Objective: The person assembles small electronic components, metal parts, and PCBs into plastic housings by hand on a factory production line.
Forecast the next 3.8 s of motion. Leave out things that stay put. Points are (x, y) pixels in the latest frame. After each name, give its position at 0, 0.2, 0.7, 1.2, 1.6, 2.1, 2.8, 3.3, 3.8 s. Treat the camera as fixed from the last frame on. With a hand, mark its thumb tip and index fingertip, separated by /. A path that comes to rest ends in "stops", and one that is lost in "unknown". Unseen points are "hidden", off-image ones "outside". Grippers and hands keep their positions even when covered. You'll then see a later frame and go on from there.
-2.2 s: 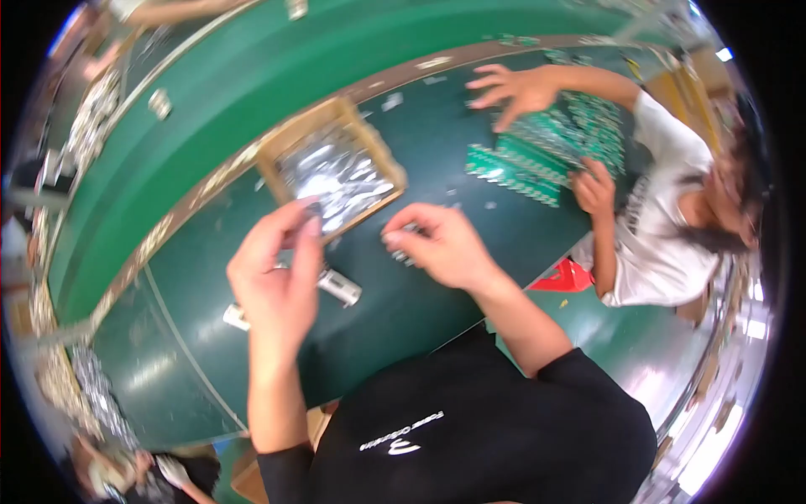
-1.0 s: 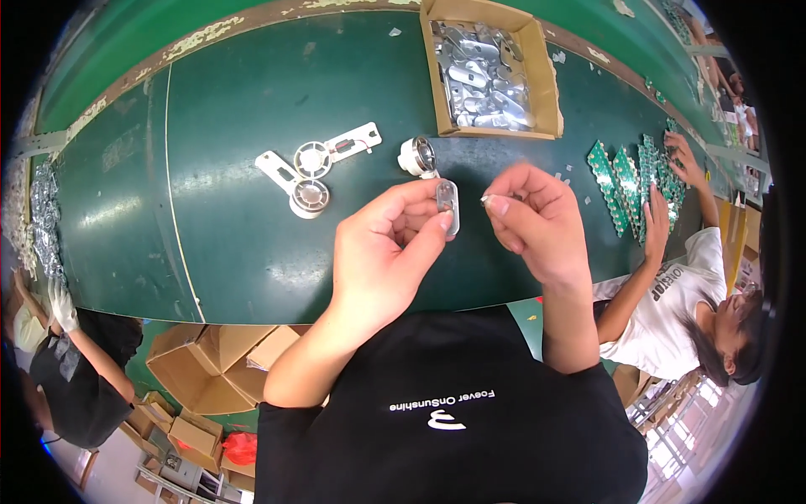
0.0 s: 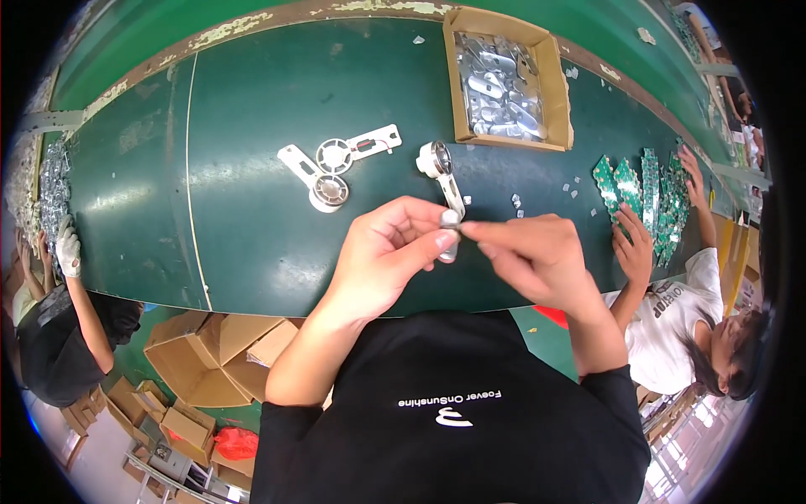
white plastic fan housing: (443, 176) (443, 176) (443, 176) (443, 176) (410, 159) (491, 235) (470, 231) (453, 222) (453, 233)
oval silver cover plate: (448, 236) (412, 227) (396, 233) (376, 240) (374, 247) (457, 231) (466, 243) hidden hidden
left hand: (449, 236)/(450, 221) (409, 228)/(410, 214) (395, 234)/(398, 222) (376, 238)/(381, 214) (358, 236)/(373, 222) (413, 202)/(464, 212) (446, 226)/(474, 227) (462, 242)/(460, 227) (448, 245)/(441, 237)
right hand: (487, 250)/(469, 225) (509, 192)/(490, 177) (518, 190)/(521, 177) (446, 189)/(474, 156) (405, 174)/(426, 156) (508, 219)/(485, 167) (482, 220)/(459, 171) (467, 226)/(445, 185) (469, 243)/(450, 198)

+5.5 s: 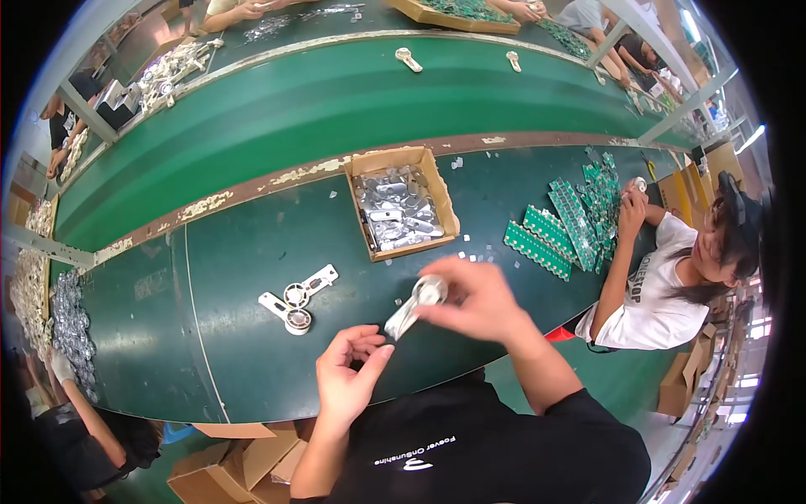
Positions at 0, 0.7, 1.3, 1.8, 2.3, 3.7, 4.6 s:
white plastic fan housing: (417, 304) (460, 97) stops
white plastic fan housing: (310, 286) (310, 286) (305, 291) (344, 314) stops
left hand: (390, 347)/(379, 335) (331, 296)/(301, 268) (303, 304)/(285, 282) (344, 313)/(358, 285) (371, 210)/(376, 203) (383, 320)/(383, 302) (423, 365)/(415, 358)
right hand: (419, 314)/(424, 275) (455, 120)/(468, 115) (424, 262)/(426, 242) (451, 286)/(453, 275) (463, 289)/(464, 279) (417, 307)/(416, 303) (429, 350)/(426, 335)

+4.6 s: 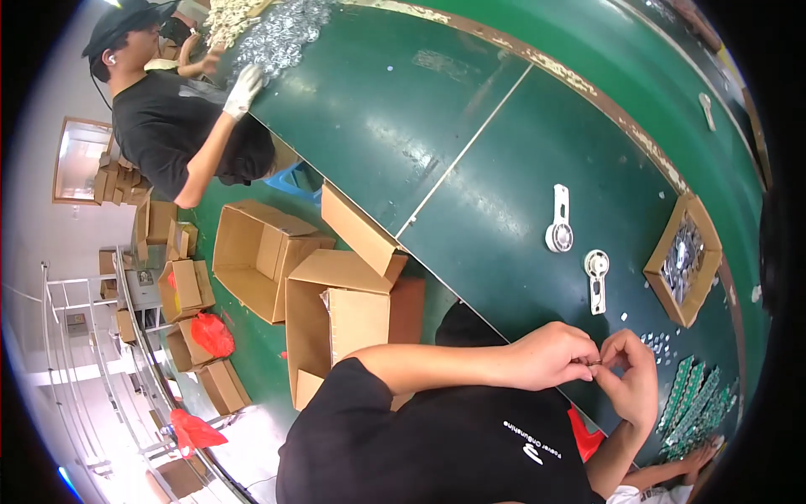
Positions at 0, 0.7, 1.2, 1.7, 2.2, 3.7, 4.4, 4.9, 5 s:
white plastic fan housing: (597, 278) (594, 275) (617, 308) (580, 331) (600, 328) (596, 318) (604, 340) (595, 327) (639, 324)
oval silver cover plate: hidden (576, 298) (586, 289) (560, 279) (569, 294) hidden hidden hidden hidden
left hand: (587, 378)/(587, 367) (574, 306)/(581, 300) (584, 299)/(591, 287) (564, 287)/(568, 275) (573, 279)/(579, 287) (586, 344)/(587, 326) (581, 340)/(581, 326) (583, 350)/(593, 310) (589, 343)/(601, 286)
right hand: (594, 370)/(609, 360) (582, 291)/(616, 258) (629, 326)/(634, 321) (587, 358)/(598, 343) (597, 330)/(620, 304) (591, 328)/(621, 299) (590, 336)/(634, 333) (601, 334)/(629, 321) (655, 322)/(678, 317)

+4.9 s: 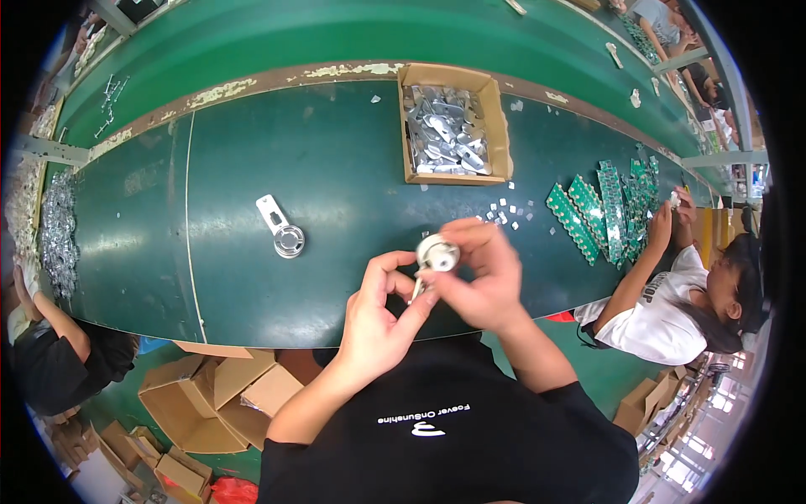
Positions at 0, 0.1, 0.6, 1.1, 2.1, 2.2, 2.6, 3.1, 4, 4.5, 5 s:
white plastic fan housing: (431, 263) (482, 217) hidden hidden hidden (590, 42) stops
white plastic fan housing: (281, 228) (281, 228) (294, 225) (490, 287) (547, 194) (533, 183) (492, 152) (493, 146) (500, 189) (505, 229) (494, 229)
oval silver cover plate: hidden hidden hidden hidden hidden hidden hidden hidden hidden (465, 191) (447, 197)
left hand: (429, 296)/(407, 258) (423, 292)/(386, 239) (312, 240)/(282, 212) (445, 295)/(431, 248) (409, 246)/(406, 235) (407, 243)/(408, 236) (405, 247)/(401, 241) (408, 251)/(404, 245) (390, 239)/(385, 233) (401, 226)/(398, 209) (425, 218)/(422, 204)
right hand: (427, 274)/(445, 240) (482, 211)/(507, 184) (539, 150)/(530, 147) (504, 242)/(501, 243) (518, 181)/(524, 176) (504, 165)/(513, 152) (443, 147)/(442, 144) (446, 142)/(444, 139) (461, 147)/(461, 138) (465, 211)/(473, 208) (452, 214)/(458, 211)

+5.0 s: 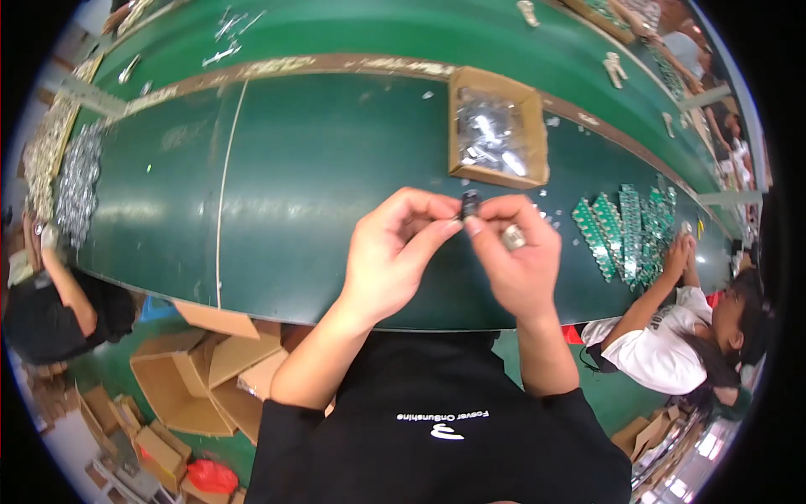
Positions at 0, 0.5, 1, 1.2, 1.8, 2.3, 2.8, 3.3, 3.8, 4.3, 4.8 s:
white plastic fan housing: (510, 238) (436, 239) (430, 242) (430, 248) (482, 263) (475, 246) (454, 272) (449, 255) (432, 236) (412, 214) hidden
oval silver cover plate: (470, 205) (413, 218) (401, 232) (400, 232) (439, 237) (401, 223) (373, 246) (428, 252) (433, 249) hidden hidden
left hand: (449, 223)/(447, 210) (409, 222)/(399, 206) (398, 228)/(395, 215) (400, 244)/(392, 222) (424, 250)/(419, 214) (401, 225)/(399, 212) (371, 243)/(377, 233) (410, 231)/(440, 236) (436, 251)/(447, 245) (410, 233)/(404, 217) (403, 296)/(397, 289)
right hand: (473, 221)/(479, 219) (427, 244)/(432, 236) (417, 255)/(419, 246) (411, 256)/(414, 249) (444, 253)/(450, 250) (451, 250)/(458, 208) (477, 284)/(498, 249) (487, 245)/(452, 216) (466, 230)/(428, 209) (420, 247)/(416, 223) (441, 325)/(441, 304)

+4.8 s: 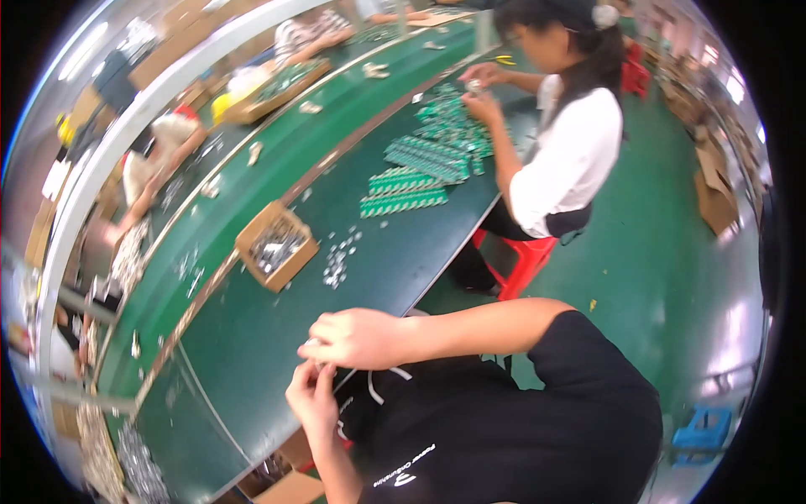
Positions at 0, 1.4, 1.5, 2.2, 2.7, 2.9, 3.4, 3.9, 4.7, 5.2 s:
bunch of small silver buttons: (339, 258) (339, 258) (339, 258) (335, 279) (330, 277) (335, 278) stops
left hand: (329, 368)/(323, 367) (245, 295)/(224, 283) (249, 314)/(225, 295) (245, 436)/(232, 434) (245, 435)/(235, 432) (245, 434)/(237, 430) (247, 430)/(239, 428) (248, 427)/(242, 426) stops
right hand: (328, 361)/(308, 350) (389, 296)/(379, 286) (391, 287)/(380, 277) (353, 293)/(338, 269) (344, 288)/(330, 264) (346, 293)/(334, 259) (368, 233)/(362, 227) (370, 243)/(366, 240) (371, 227)/(362, 224) (373, 228)/(368, 223)

